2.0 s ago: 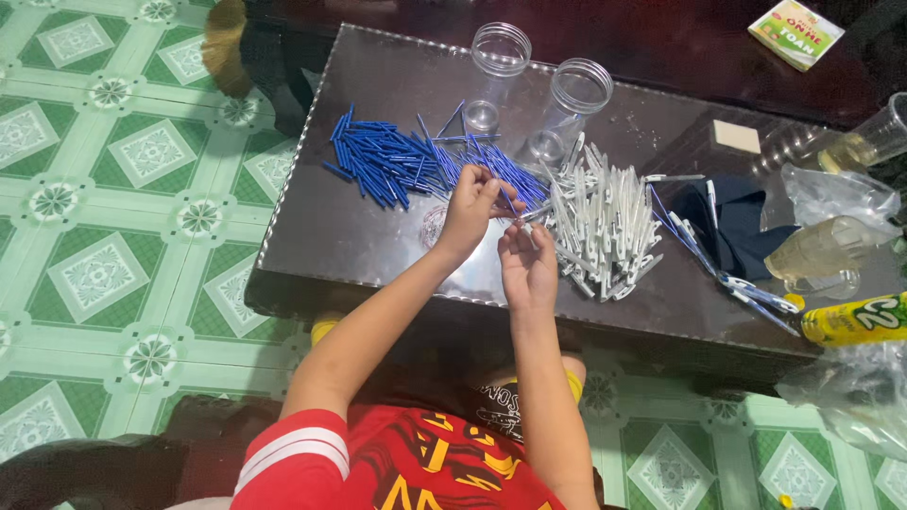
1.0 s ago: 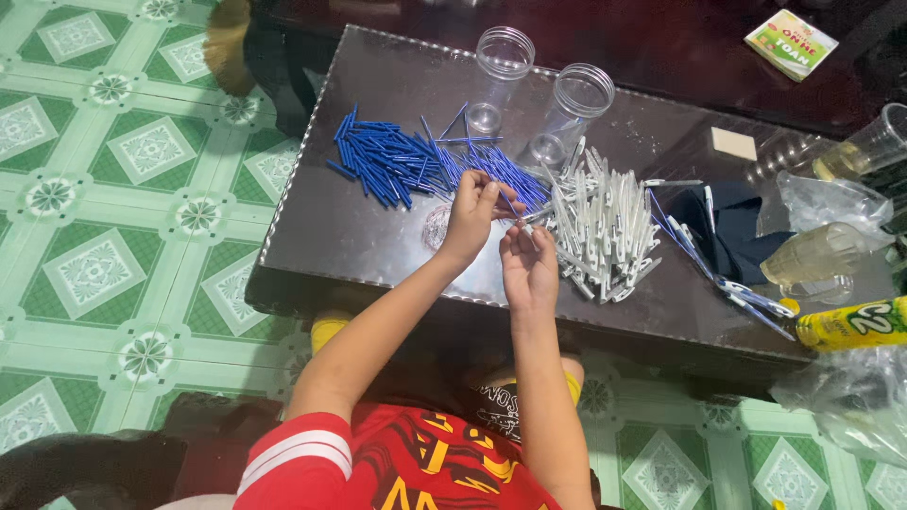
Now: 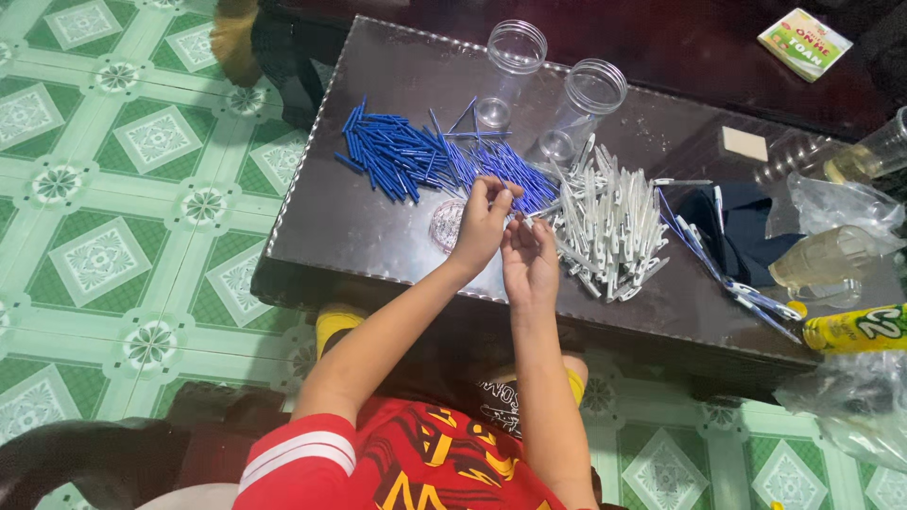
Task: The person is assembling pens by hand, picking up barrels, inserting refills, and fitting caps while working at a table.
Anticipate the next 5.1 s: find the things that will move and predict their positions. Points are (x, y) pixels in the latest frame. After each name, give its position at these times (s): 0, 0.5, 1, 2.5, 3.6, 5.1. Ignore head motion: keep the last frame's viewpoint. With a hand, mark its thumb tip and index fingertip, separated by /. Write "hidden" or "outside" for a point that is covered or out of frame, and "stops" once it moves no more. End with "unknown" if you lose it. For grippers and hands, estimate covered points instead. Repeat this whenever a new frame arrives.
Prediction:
clear pen barrel with white clip: (529, 231) (528, 227) (559, 228) (560, 250) (533, 238) (574, 246)
thin blue ink refill: (513, 210) (507, 212) (480, 212) (496, 233) (458, 229) (481, 231)
dark blue pen tube: hidden hidden hidden hidden (432, 246) (447, 220)
left hand: (506, 189)/(504, 187) (504, 201)/(500, 203) (490, 207)/(495, 217) (386, 191)/(387, 185) (433, 251)/(439, 241) (454, 234)/(452, 209)
right hand: (535, 223)/(537, 219) (530, 224)/(532, 217) (527, 221)/(526, 218) (523, 235)/(528, 236) (484, 224)/(493, 226) (515, 229)/(523, 229)

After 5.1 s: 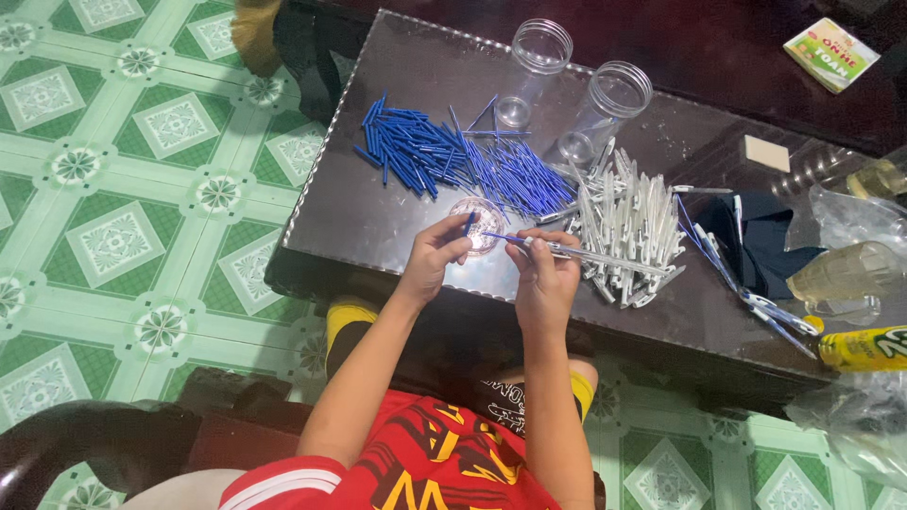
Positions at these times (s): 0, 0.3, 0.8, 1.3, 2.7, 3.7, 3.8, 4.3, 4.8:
clear pen barrel with white clip: (601, 258) (607, 255) (602, 251) (582, 246) (565, 239) (549, 234) (547, 235) (559, 237) (568, 236)
dark blue pen tube: (469, 224) (476, 235) (475, 238) (478, 249) (503, 275) hidden hidden hidden hidden
left hand: (476, 239)/(475, 212) (481, 251)/(483, 224) (469, 246)/(483, 233) (485, 253)/(488, 235) (515, 272)/(508, 265) (512, 295)/(509, 291) (510, 298)/(506, 295) (517, 291)/(512, 289) (526, 296)/(514, 290)
right hand: (539, 237)/(548, 237) (544, 235)/(552, 236) (543, 235)/(551, 235) (527, 238)/(530, 247) (539, 241)/(525, 245) (531, 249)/(521, 271) (528, 254)/(518, 275) (540, 248)/(527, 268) (544, 247)/(536, 261)

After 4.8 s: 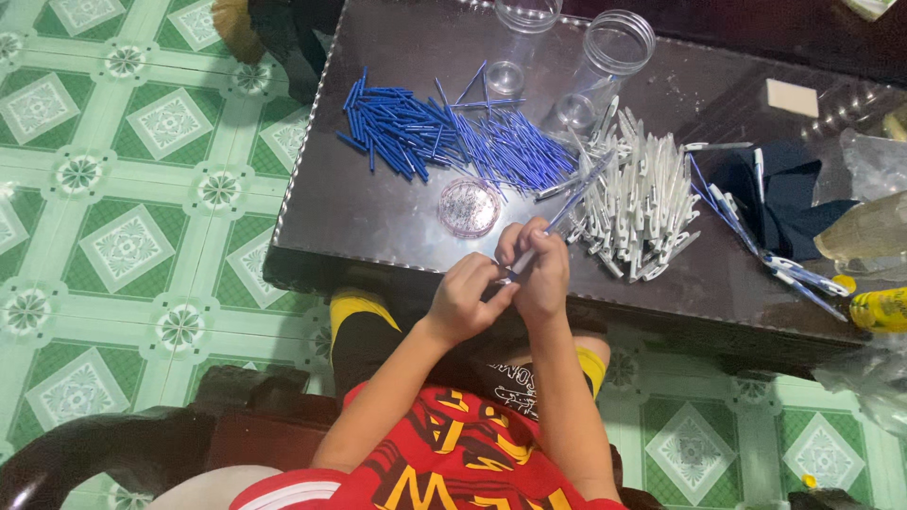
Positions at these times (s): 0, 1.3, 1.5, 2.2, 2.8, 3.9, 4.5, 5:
clear pen barrel with white clip: (563, 213) (605, 87) stops
clear pen barrel with white clip: hidden hidden hidden (720, 172) (738, 304) (606, 283) (579, 282) (527, 287)
left hand: (517, 284)/(505, 278) (395, 223)/(386, 211) (395, 223)/(387, 214) (419, 190)/(411, 185) (478, 218)/(468, 213) (519, 244)/(518, 234) (493, 242)/(493, 232) (479, 238)/(482, 228)
right hand: (535, 229)/(527, 245) (709, 43)/(766, 25) (637, 157)/(652, 148) (725, 168)/(732, 166) (767, 290)/(755, 269) (609, 253)/(558, 249) (590, 256)/(531, 244) (505, 247)/(495, 220)

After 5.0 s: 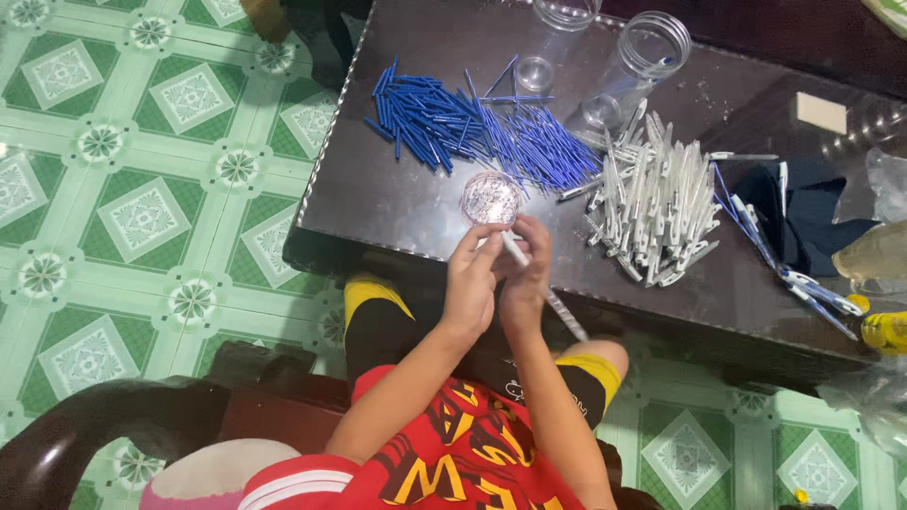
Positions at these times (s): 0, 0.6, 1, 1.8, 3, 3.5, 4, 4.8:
clear pen barrel with white clip: (547, 290) (450, 277) (451, 303) (466, 311) (430, 273) (428, 268) (426, 248) hidden
thin blue ink refill: hidden hidden hidden hidden (494, 251) (472, 239) (461, 222) (418, 193)
left hand: (502, 239)/(505, 229) (425, 222)/(432, 215) (447, 248)/(457, 242) (469, 257)/(476, 252) (474, 260)/(481, 249) (446, 261)/(454, 249) (451, 235)/(460, 219) (412, 206)/(415, 203)
right hand: (528, 250)/(519, 222) (558, 187)/(568, 165) (543, 185)/(553, 172) (579, 160)/(585, 172) (526, 247)/(515, 249) (495, 235)/(495, 234) (472, 227)/(469, 220) (458, 167)/(461, 160)

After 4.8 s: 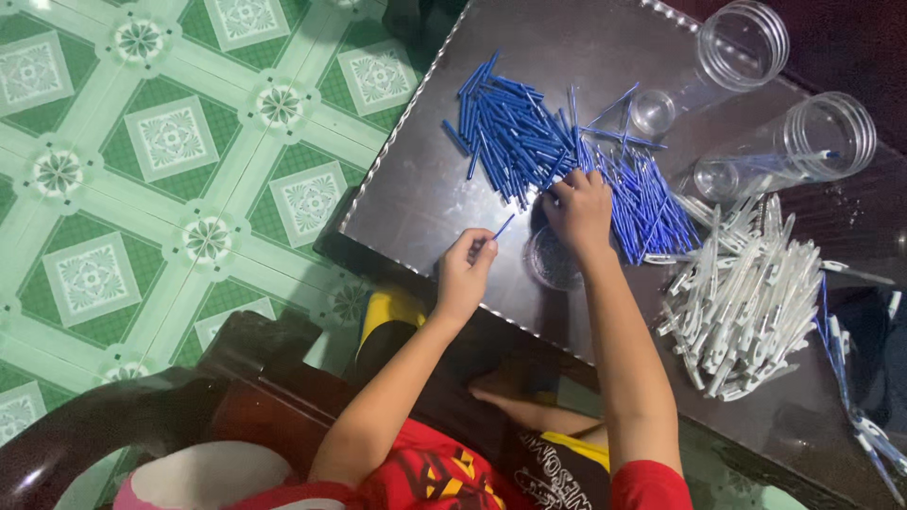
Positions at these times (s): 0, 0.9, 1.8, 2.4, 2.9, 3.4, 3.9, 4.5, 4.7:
clear pen barrel with white clip: hidden hidden hidden (572, 370) (573, 363) (566, 355) (645, 272) (781, 179) (781, 179)
thin blue ink refill: (502, 229) (608, 332) (620, 352) (614, 369) hidden hidden hidden hidden hidden
dark blue pen tube: hidden (686, 344) (689, 356) (674, 379) (618, 369) (604, 360) hidden hidden hidden
left hand: (490, 242)/(495, 239) (583, 339)/(592, 333) (591, 358)/(602, 354) (603, 369)/(608, 371) (606, 364)/(615, 365) (594, 346)/(594, 344) (560, 285)/(558, 282) (483, 253)/(478, 253) (480, 252)/(475, 254)
right hand: (547, 198)/(555, 193) (721, 351)/(718, 339) (733, 358)/(727, 349) (718, 376)/(703, 371) (623, 374)/(629, 359) (594, 374)/(605, 369) (733, 277)/(775, 274) (867, 180)/outside (786, 266)/(816, 266)

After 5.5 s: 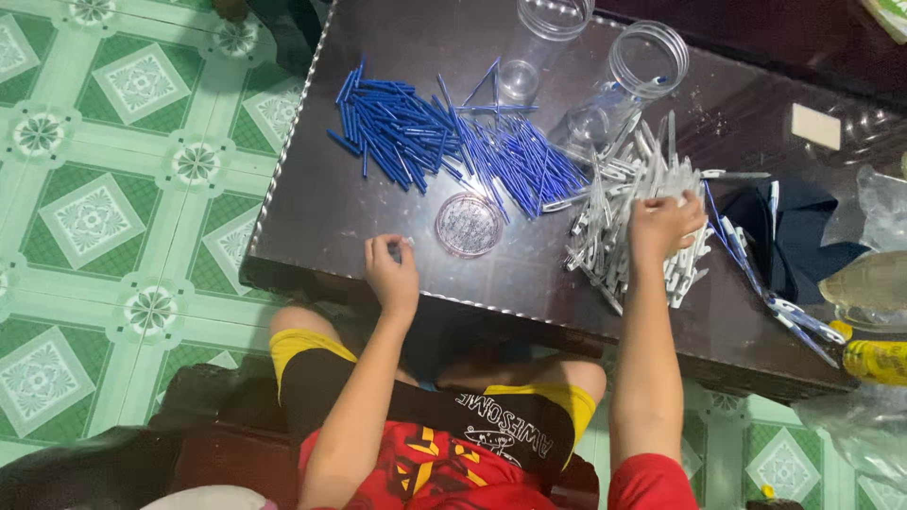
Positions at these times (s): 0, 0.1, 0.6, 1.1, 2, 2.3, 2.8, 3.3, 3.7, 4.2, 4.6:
clear pen barrel with white clip: hidden hidden (412, 254) (372, 236) (383, 223) stops
thin blue ink refill: hidden hidden hidden hidden hidden hidden hidden (506, 269) (493, 295) (494, 301) (494, 305)
left hand: (401, 241)/(399, 242) (422, 244)/(414, 240) (400, 219)/(375, 198) (397, 232)/(367, 213) (431, 237)/(435, 237) (456, 263)/(451, 250) (453, 256)/(452, 260) (442, 244)/(442, 233) (467, 283)/(468, 266) (465, 294)/(467, 277) (480, 305)/(487, 296)
right hand: (637, 203)/(649, 210) (641, 194)/(651, 199) (487, 215)/(493, 220) (489, 200)/(488, 197) (471, 231)/(471, 215) (527, 195)/(532, 191) (534, 200)/(541, 198) (499, 285)/(511, 269) (515, 311)/(511, 298) (522, 316)/(515, 307) (513, 313)/(500, 301)

